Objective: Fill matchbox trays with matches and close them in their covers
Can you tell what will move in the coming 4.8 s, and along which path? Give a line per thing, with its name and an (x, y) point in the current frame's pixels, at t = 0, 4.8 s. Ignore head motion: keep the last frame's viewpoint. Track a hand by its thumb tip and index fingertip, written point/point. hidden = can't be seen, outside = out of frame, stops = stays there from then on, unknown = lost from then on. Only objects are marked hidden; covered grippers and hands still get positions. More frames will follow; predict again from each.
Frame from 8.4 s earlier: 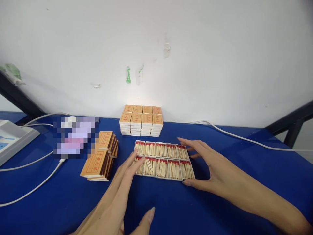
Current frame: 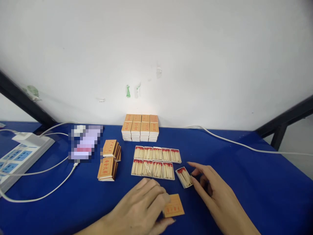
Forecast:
left hand: (176, 216)/(170, 203) outside/(160, 181)
right hand: (192, 175)/(188, 164) (174, 227)/(171, 191)

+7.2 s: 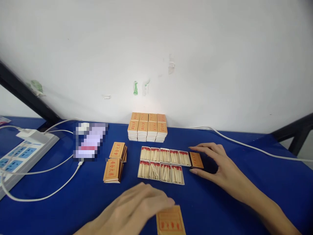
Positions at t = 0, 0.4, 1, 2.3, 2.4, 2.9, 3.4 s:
orange matchbox cover: (170, 221) (165, 206) (160, 188) (163, 196) (162, 197) (163, 198) (163, 203)
matchbox tray with red-tipped matches: (184, 158) (185, 157) (185, 184) (186, 211) (187, 211) (186, 212) (187, 216)
right hand: (190, 167)/(188, 149) (187, 163)/(184, 148) (190, 194)/(184, 168) (196, 232)/(182, 193) (196, 232)/(183, 194) (197, 233)/(189, 203) outside/(196, 211)

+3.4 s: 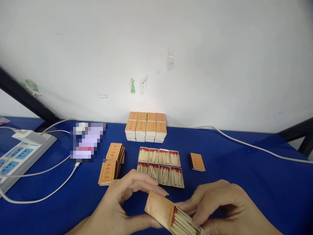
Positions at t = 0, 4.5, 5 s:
orange matchbox cover: (160, 210) (197, 159) (198, 160)
left hand: (166, 233)/(159, 189) (145, 222)/(152, 213) unknown
right hand: outside/(195, 221) (194, 166)/(193, 149) (196, 166)/(199, 144)

